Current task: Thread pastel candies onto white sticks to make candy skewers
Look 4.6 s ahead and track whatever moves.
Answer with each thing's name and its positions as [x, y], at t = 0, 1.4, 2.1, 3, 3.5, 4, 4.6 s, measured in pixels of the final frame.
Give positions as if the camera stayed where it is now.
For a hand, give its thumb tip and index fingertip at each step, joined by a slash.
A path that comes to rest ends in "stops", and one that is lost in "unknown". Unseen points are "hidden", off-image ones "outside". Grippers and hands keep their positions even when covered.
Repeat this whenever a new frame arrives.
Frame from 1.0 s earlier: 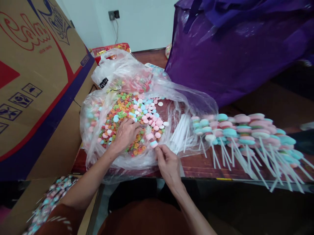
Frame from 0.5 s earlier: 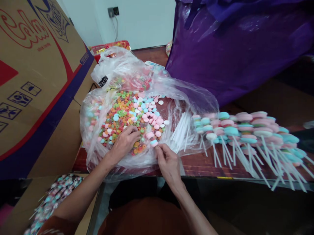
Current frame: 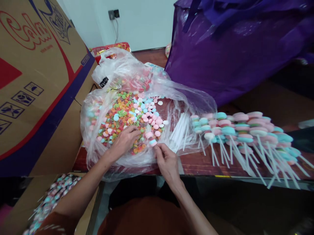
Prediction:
white stick with pastel candies: [151, 139] [146, 142] [145, 142] [168, 138] [167, 138] [166, 139] [159, 138]
orange gummy ring: hidden [138, 130] [138, 131] [166, 131] [164, 131] [162, 131] [155, 131]
left hand: [138, 136]/[141, 137] [139, 131]/[140, 127] [141, 130]/[137, 129] [157, 134]/[160, 136] [144, 118]/[147, 118] [144, 121]/[144, 126] [148, 126]/[149, 121]
right hand: [156, 146]/[154, 153] [151, 150]/[147, 152] [151, 149]/[146, 151] [171, 146]/[168, 151] [170, 146]/[167, 151] [168, 146]/[165, 151] [163, 147]/[159, 148]

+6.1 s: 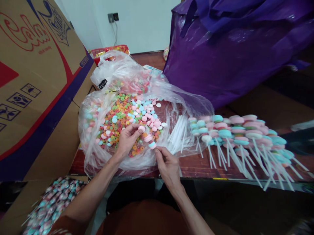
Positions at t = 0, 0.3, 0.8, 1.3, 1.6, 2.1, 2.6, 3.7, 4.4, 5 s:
white stick with pastel candies: [150, 142] [149, 142] [149, 141] [149, 140] [220, 125] [219, 122] [219, 122] [219, 122] hidden hidden
orange gummy ring: [145, 135] [145, 135] [147, 135] [146, 135] [215, 119] hidden hidden hidden hidden hidden
pale pink round candy: [141, 129] [143, 130] [146, 132] [143, 132] [212, 115] [217, 117] [217, 117] hidden hidden hidden
left hand: [144, 130]/[142, 128] [143, 131]/[144, 127] [144, 134]/[148, 130] [142, 132]/[142, 127] [133, 123]/[134, 121] [132, 123]/[133, 123] [152, 127]/[152, 128] [150, 126]/[153, 124] [157, 127]/[157, 128] [143, 138]/[140, 137]
right hand: [156, 150]/[152, 151] [154, 150]/[151, 153] [153, 148]/[150, 153] [158, 149]/[151, 151] [227, 143]/[215, 139] [198, 142]/[193, 142] [178, 138]/[178, 137] [167, 153]/[164, 157] [165, 149]/[164, 153] [162, 150]/[161, 156]

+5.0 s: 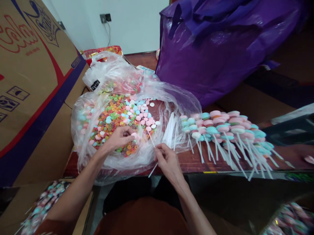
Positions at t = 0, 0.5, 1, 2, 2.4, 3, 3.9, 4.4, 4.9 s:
white skewer stick: [152, 141] [149, 141] [148, 143] [139, 147] [139, 143] [139, 144] [133, 141] stops
pink round candy: [134, 136] [137, 135] [137, 135] [135, 136] [138, 140] [138, 142] [133, 140] stops
left hand: [136, 137]/[133, 136] [138, 137]/[137, 135] [136, 137]/[138, 133] [133, 139]/[136, 133] [135, 143]/[140, 135] [125, 128]/[128, 128] [128, 129]/[128, 126] [127, 128]/[127, 125] [128, 133]/[129, 130]
right hand: [155, 148]/[154, 154] [153, 149]/[152, 155] [153, 153]/[152, 158] [143, 156]/[136, 154] [140, 148]/[135, 146] [142, 151]/[137, 147] [138, 150]/[133, 146] stops

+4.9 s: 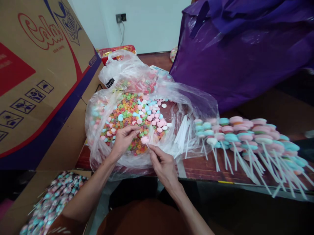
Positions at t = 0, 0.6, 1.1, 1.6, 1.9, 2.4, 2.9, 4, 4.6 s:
white skewer stick: [145, 141] [151, 139] [151, 141] [150, 141] [150, 142] [145, 145] [142, 146] [155, 140] [156, 142]
pink round candy: [145, 140] [151, 138] [150, 140] [150, 140] [150, 141] [144, 144] [142, 146] [156, 143] [156, 145]
yellow-green gummy ring: [140, 130] [149, 134] [148, 135] [148, 136] [148, 136] [142, 139] [139, 141] [155, 139] [155, 141]
pink and white round candy: hidden hidden [137, 119] [130, 130] [133, 131] [133, 132] [135, 133] [153, 135] [154, 137]
left hand: [140, 131]/[141, 129] [141, 128]/[143, 125] [138, 122]/[139, 119] [132, 133]/[130, 128] [132, 134]/[134, 131] [134, 135]/[135, 132] [134, 136]/[137, 131] [142, 131]/[147, 127] [144, 133]/[148, 133]
right hand: [151, 151]/[145, 145] [155, 148]/[150, 146] [155, 150]/[150, 149] [154, 150]/[149, 149] [153, 150]/[149, 150] [150, 154]/[145, 153] [147, 153]/[142, 154] [159, 149]/[155, 153] [159, 152]/[155, 154]

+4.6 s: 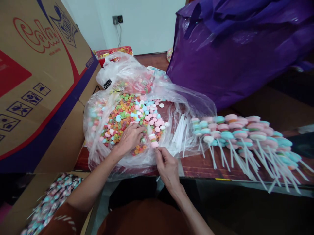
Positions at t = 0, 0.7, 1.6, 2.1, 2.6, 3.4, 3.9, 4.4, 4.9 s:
white skewer stick: [154, 142] [145, 142] [145, 142] [144, 142] [143, 144] [152, 141] stops
pink round candy: [155, 144] [147, 145] [146, 145] [146, 145] [144, 146] [153, 143] stops
yellow-green gummy ring: [153, 140] [145, 141] [144, 142] [144, 141] [142, 143] [151, 140] stops
pink and white round candy: [152, 136] [143, 137] [142, 137] [142, 137] [140, 139] [150, 137] stops
translucent gummy ring: hidden [136, 129] [138, 130] [136, 130] [137, 134] [148, 133] stops
left hand: [142, 133]/[146, 133] [138, 133]/[140, 131] [140, 133]/[141, 132] [139, 131]/[139, 130] [142, 134]/[141, 130] [137, 121]/[140, 120] [134, 120]/[136, 120] [137, 121]/[140, 122] [137, 130]/[142, 127]
right hand: [157, 151]/[153, 153] [150, 151]/[146, 153] [150, 152]/[146, 152] [150, 152]/[145, 152] [150, 151]/[146, 155] [155, 148]/[152, 152] stops

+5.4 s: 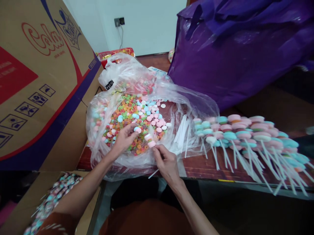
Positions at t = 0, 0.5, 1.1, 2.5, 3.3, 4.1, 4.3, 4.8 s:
white skewer stick: [150, 141] [148, 142] [146, 143] [146, 142] [263, 129] [256, 122] stops
pink round candy: [152, 144] [150, 145] [148, 146] [147, 143] [264, 130] [259, 130] stops
pink and white round candy: [148, 137] [146, 138] [144, 138] [145, 138] [261, 121] [256, 121] stops
pink and blue round candy: [137, 130] [139, 130] [138, 128] [144, 134] [258, 114] [253, 115] stops
left hand: [140, 133]/[140, 126] [142, 133]/[141, 126] [140, 129]/[139, 125] [141, 136]/[145, 132] [137, 128]/[137, 125] [150, 124]/[152, 126] [158, 125]/[161, 127] [159, 126]/[161, 124]
right hand: [154, 149]/[152, 152] [153, 149]/[150, 152] [152, 150]/[148, 153] [149, 148]/[147, 154] [264, 139]/[251, 139] [187, 135]/[185, 133] [185, 134]/[185, 131] [176, 140]/[174, 142]

